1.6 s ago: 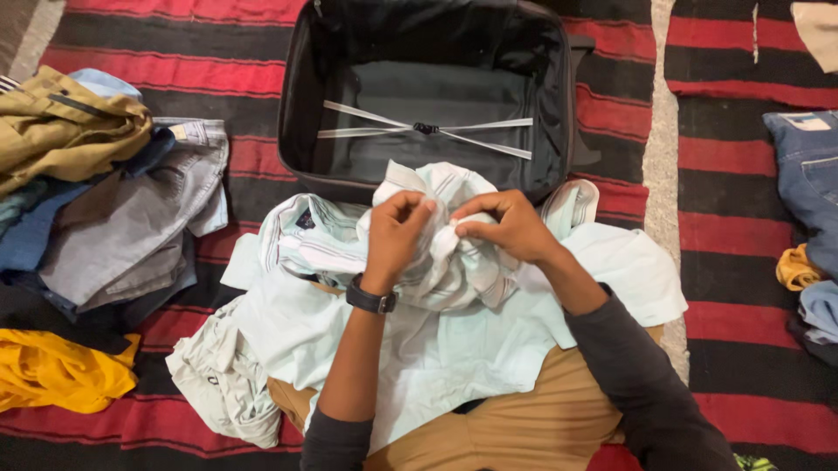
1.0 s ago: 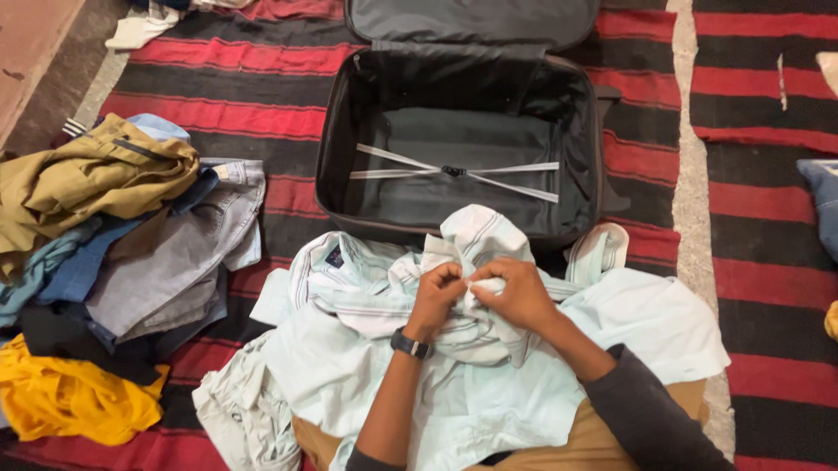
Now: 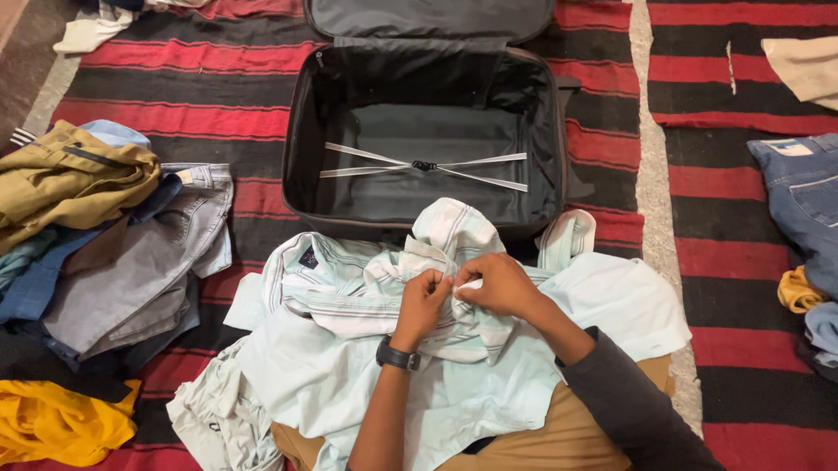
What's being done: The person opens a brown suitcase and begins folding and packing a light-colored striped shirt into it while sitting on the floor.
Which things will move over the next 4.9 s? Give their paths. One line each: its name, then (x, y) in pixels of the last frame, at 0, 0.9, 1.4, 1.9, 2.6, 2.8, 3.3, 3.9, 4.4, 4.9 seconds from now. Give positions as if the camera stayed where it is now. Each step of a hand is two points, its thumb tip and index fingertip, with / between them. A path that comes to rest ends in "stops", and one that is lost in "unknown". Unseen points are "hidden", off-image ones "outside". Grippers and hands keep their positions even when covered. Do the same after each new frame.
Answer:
left hand: (450, 280)/(444, 293) (445, 292)/(441, 298) (442, 291)/(438, 292) (436, 291)/(438, 291) (436, 288)/(431, 281) (436, 285)/(429, 283) (431, 280)/(425, 275) (437, 285)/(438, 278) (440, 276)/(439, 272) (437, 273)/(439, 265)
right hand: (459, 295)/(460, 284) (452, 298)/(457, 291) (448, 299)/(438, 270) (448, 304)/(454, 287) (448, 284)/(467, 266) (445, 282)/(455, 271) (441, 279)/(445, 274) (447, 286)/(441, 268) (454, 277)/(456, 268) (449, 278)/(452, 269)

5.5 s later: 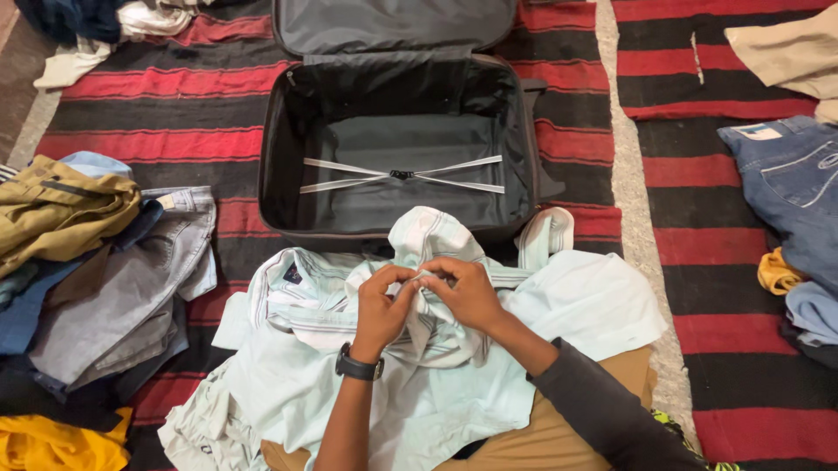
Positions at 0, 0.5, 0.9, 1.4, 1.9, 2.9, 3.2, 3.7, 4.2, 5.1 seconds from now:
light striped shirt: (419, 305) (423, 301) (420, 305) (427, 308) (424, 303) (417, 307) (414, 319) (407, 313) (428, 297) (399, 304)
left hand: (417, 282)/(416, 276) (414, 276)/(416, 273) (414, 279)/(413, 275) (425, 285)/(427, 276) (413, 269)/(410, 262) (398, 247)/(396, 243) (396, 311)/(397, 298) (396, 349)/(398, 339) (412, 327)/(417, 320) (397, 261)/(388, 251)
right hand: (423, 281)/(422, 265) (423, 278)/(423, 269) (422, 284)/(423, 274) (435, 267)/(427, 275) (424, 275)/(416, 264) (422, 271)/(418, 253) (446, 283)/(436, 272) (434, 282)/(454, 278) (507, 219)/(510, 213) (410, 307)/(401, 295)

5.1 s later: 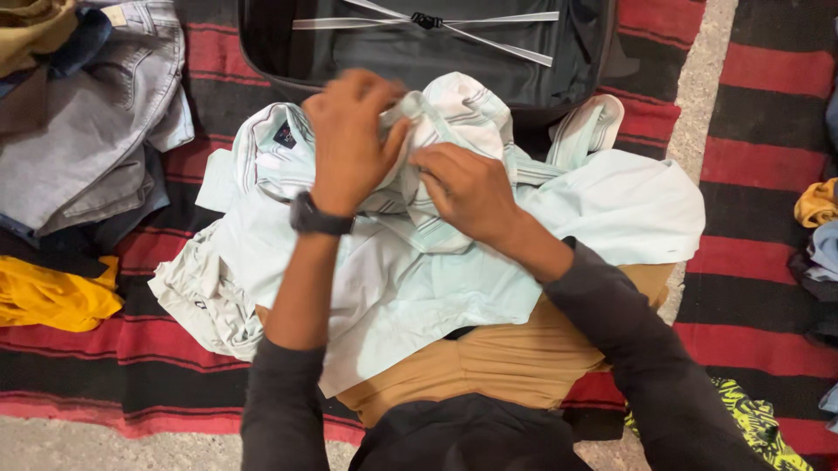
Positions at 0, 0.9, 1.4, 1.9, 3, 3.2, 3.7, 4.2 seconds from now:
light striped shirt: (409, 181) (414, 191) (412, 189) (420, 195) (436, 190) stops
left hand: (411, 122)/(400, 107) (425, 202)/(425, 197) (403, 198)/(402, 199) (423, 186)/(426, 174) (452, 172)/(452, 161) (448, 178)/(440, 172) (447, 161)/(447, 154) (440, 163)/(436, 162)
right hand: (421, 184)/(412, 169) (435, 154)/(434, 157) (413, 156)/(409, 159) (456, 156)/(440, 144) (468, 133)/(465, 127) (466, 141)/(468, 129) (462, 153)/(459, 146) (456, 165)/(452, 152)

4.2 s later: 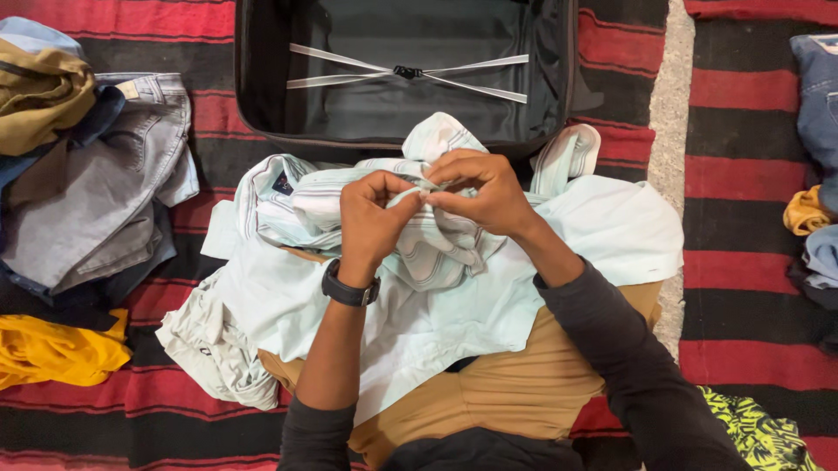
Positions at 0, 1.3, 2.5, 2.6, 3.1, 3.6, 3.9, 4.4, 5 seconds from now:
light striped shirt: (419, 222) (420, 219) (414, 217) (413, 216) (413, 218) (413, 203) (417, 194) (426, 197) (419, 205)
left hand: (422, 194)/(418, 194) (409, 188)/(409, 180) (397, 185)/(402, 167) (402, 190)/(409, 176) (399, 183)/(401, 181) (366, 173)/(358, 158) (352, 170)/(341, 150) (421, 173)/(409, 155) (423, 182)/(414, 175)
right hand: (435, 195)/(430, 183) (423, 187)/(421, 176) (420, 182)/(419, 178) (421, 180)/(419, 176) (419, 201)/(420, 190) (481, 128)/(485, 117) (474, 124)/(478, 114) (491, 117)/(495, 112) (424, 145)/(425, 139)

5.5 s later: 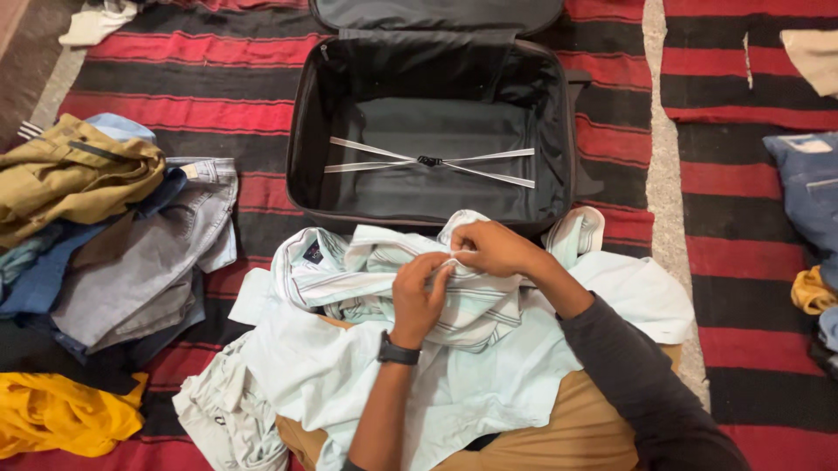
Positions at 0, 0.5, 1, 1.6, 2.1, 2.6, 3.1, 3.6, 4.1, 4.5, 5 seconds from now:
left hand: (452, 268)/(448, 264) (446, 261)/(444, 258) (446, 255)/(438, 244) (439, 261)/(436, 251) (434, 263)/(430, 256) (433, 265)/(428, 258) (432, 263)/(430, 257) (430, 260)/(423, 253) (431, 259)/(427, 249) (425, 254)/(422, 247) (422, 253)/(419, 245)
right hand: (458, 256)/(460, 252) (451, 244)/(452, 240) (450, 238)/(457, 231) (447, 250)/(446, 242) (447, 259)/(442, 250) (441, 262)/(445, 252) (438, 261)/(439, 253) (440, 259)/(439, 247) (437, 258)/(433, 250) (437, 250)/(436, 243) (432, 249)/(429, 238)

